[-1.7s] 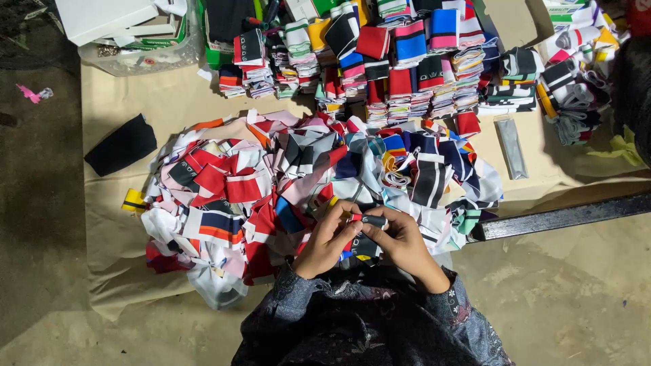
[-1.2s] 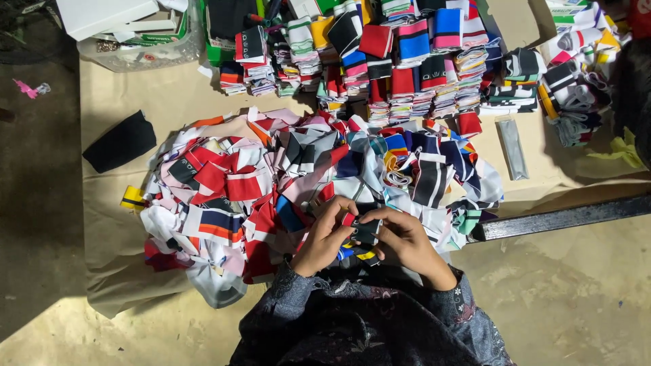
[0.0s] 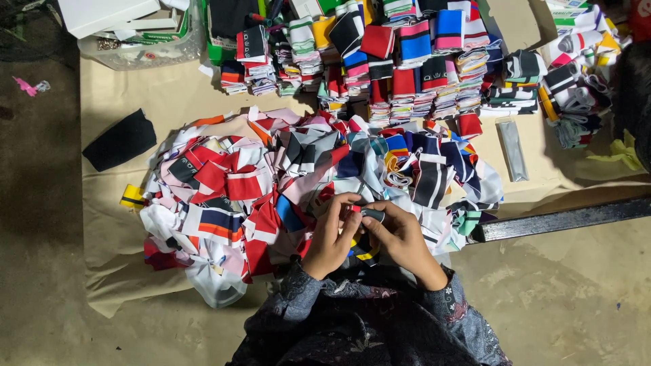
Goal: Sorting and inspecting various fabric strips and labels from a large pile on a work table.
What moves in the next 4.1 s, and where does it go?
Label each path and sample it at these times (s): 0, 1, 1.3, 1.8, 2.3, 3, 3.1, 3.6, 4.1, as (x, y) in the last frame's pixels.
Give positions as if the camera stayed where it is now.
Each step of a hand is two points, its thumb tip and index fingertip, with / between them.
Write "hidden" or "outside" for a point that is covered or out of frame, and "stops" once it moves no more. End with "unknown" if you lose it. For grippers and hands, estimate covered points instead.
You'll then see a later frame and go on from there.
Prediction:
red and dark gray printed fabric label: (366, 213) (363, 209) (361, 208) (365, 202) (360, 196) (368, 203) (367, 207) (360, 203) (310, 166)
left hand: (359, 212)/(362, 199) (358, 217)/(359, 210) (371, 214)/(356, 215) (361, 209)/(355, 212) (356, 209)/(352, 198) (357, 210)/(354, 200) (357, 213)/(354, 203) (359, 216)/(351, 209) (310, 178)/(307, 174)
right hand: (364, 219)/(361, 211) (369, 213)/(362, 215) (355, 222)/(360, 203) (357, 215)/(353, 219) (374, 201)/(365, 202) (374, 209)/(371, 201) (372, 212)/(369, 207) (362, 210)/(358, 203) (315, 156)/(309, 154)

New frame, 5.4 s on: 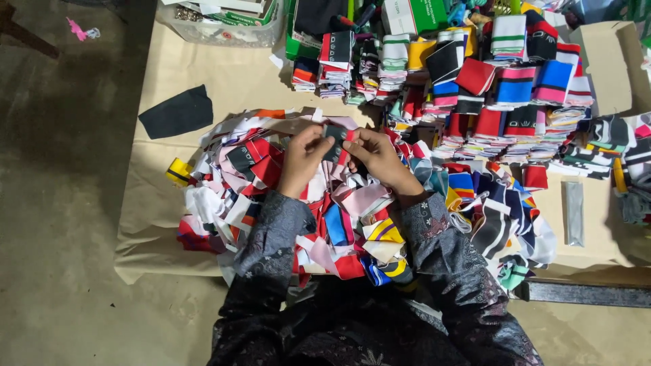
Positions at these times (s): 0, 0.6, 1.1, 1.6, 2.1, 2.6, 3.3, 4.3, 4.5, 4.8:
red and dark gray printed fabric label: (338, 143) (303, 64) (307, 70) stops
long black fabric strip with white edge: hidden hidden hidden hidden hidden hidden hidden (425, 208) (424, 214) (428, 234)
left hand: (335, 138)/(331, 133) (301, 54)/(296, 47) (302, 62)/(293, 44) (299, 98)/(297, 90) (300, 192)/(297, 177) (387, 188)/(380, 162) (395, 185)/(403, 153) (449, 272)/(448, 271) (427, 260)/(426, 269) (430, 207)/(411, 207)
right hand: (345, 144)/(346, 149) (348, 139)/(348, 143) (348, 139)/(346, 143) (350, 143)/(349, 141) (371, 160)/(379, 145) (468, 254)/(469, 234) (483, 257)/(486, 247) (444, 232)/(433, 228) (450, 232)/(442, 232) (446, 269)/(441, 267)

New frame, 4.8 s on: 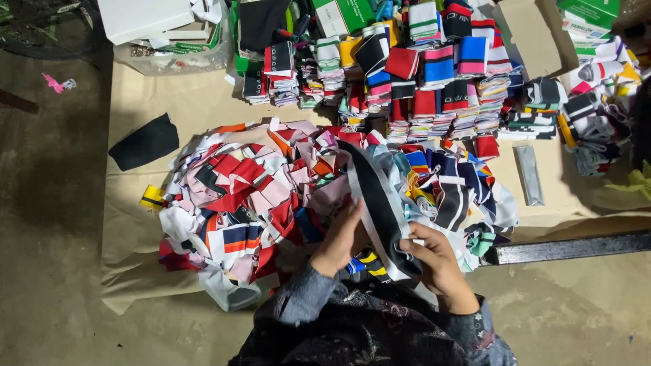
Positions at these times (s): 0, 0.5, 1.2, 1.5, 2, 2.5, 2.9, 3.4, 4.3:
long black fabric strip with white edge: (378, 210) (355, 220) (355, 226) (364, 229) (368, 229) (348, 215) (351, 230) (351, 220) (367, 205)
left hand: (368, 183)/(365, 190) (295, 200)/(300, 191) (362, 223)/(362, 216) (360, 220)/(360, 210) (354, 217)/(351, 208) (294, 173)/(289, 175) (256, 195)/(254, 198) (249, 193)/(247, 198) (256, 197)/(254, 196)
right hand: (400, 240)/(396, 239) (418, 240)/(409, 239) (353, 239)/(354, 214) (375, 229)/(373, 215) (372, 225)/(373, 212) (386, 242)/(382, 220) (425, 246)/(418, 230) (438, 241)/(435, 223) (477, 206)/(475, 206)

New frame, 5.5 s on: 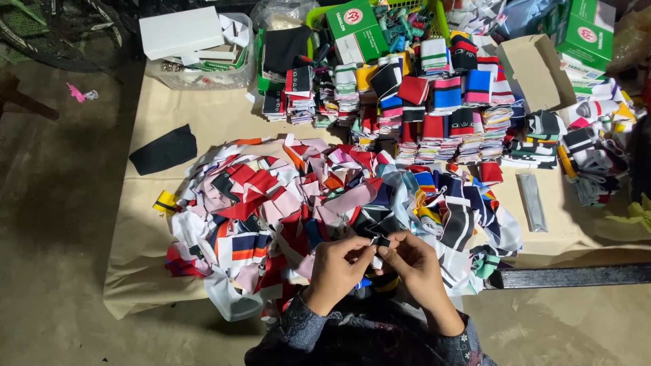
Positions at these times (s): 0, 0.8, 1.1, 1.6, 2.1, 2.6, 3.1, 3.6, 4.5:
long black fabric strip with white edge: (375, 232) (376, 232) (384, 234) (408, 262) (396, 208) (426, 205) (420, 194) (388, 211) (393, 205)
left hand: (374, 250)/(373, 244) (387, 254)/(375, 241) (386, 244)/(390, 246) (376, 235)/(381, 230) (348, 214)/(346, 206) (374, 220)/(370, 205) (386, 227)/(392, 217) (373, 216)/(377, 210) (379, 215)/(382, 210)
right hand: (381, 249)/(383, 248) (393, 249)/(382, 242) (397, 249)/(397, 228) (400, 270)/(392, 258) (447, 220)/(449, 216) (474, 195)/(475, 195) (458, 165)/(459, 166) (387, 248)/(386, 241) (403, 216)/(417, 214)

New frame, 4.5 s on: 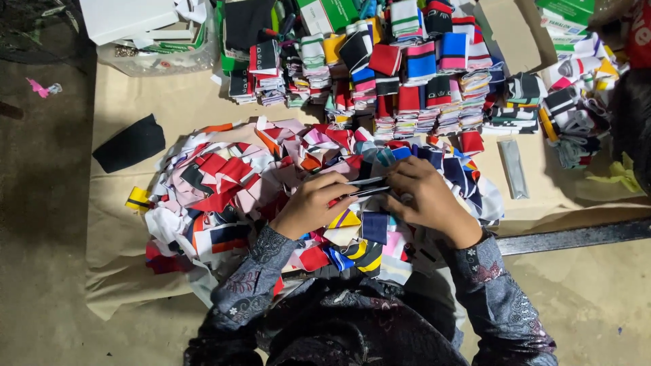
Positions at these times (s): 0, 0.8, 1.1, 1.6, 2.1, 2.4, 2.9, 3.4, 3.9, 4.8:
long black fabric strip with white edge: (368, 186) (366, 195) (366, 194) (362, 204) (359, 211) (364, 201) (364, 223) (357, 216) (345, 211) (349, 227)
left hand: (355, 198)/(357, 192) (352, 203)/(357, 194) (353, 204)/(356, 202) (356, 213)/(361, 203) (351, 216)/(361, 205) (349, 214)/(357, 200) (365, 243)/(366, 216) (358, 229)/(363, 221) (342, 209)/(349, 207) (342, 218)/(339, 210)
right hand: (379, 196)/(394, 193) (381, 206)/(384, 198) (383, 205)/(384, 198) (369, 211)/(369, 194) (372, 216)/(369, 204) (383, 214)/(379, 203) (376, 206)/(371, 194) (355, 209)/(347, 197) (352, 211)/(352, 215) (363, 221)/(347, 220)

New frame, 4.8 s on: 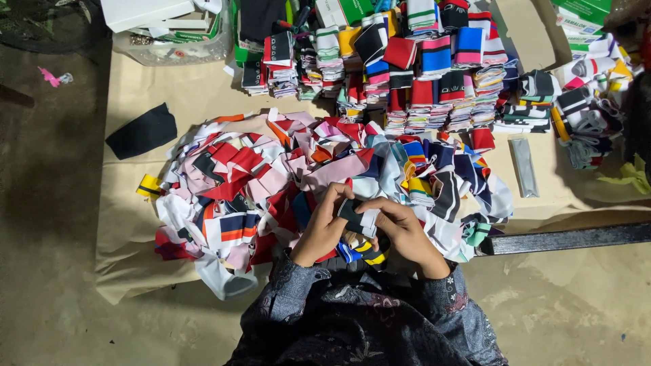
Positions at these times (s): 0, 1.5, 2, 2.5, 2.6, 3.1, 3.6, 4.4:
long black fabric strip with white edge: (359, 218) (363, 208) (368, 188) (342, 191) (335, 190) (245, 115) (244, 57) (274, 119)
left hand: (352, 208)/(350, 200) (357, 202)/(359, 199) (359, 202)/(359, 196) (340, 202)/(332, 198) (332, 196)/(325, 195) (246, 109)/(240, 112) (240, 47)/(238, 52) (269, 104)/(254, 106)
right hand: (374, 212)/(358, 209) (373, 203)/(364, 201) (377, 189)/(372, 181) (351, 196)/(350, 191) (343, 197)/(342, 189) (376, 162)/(375, 162) stops

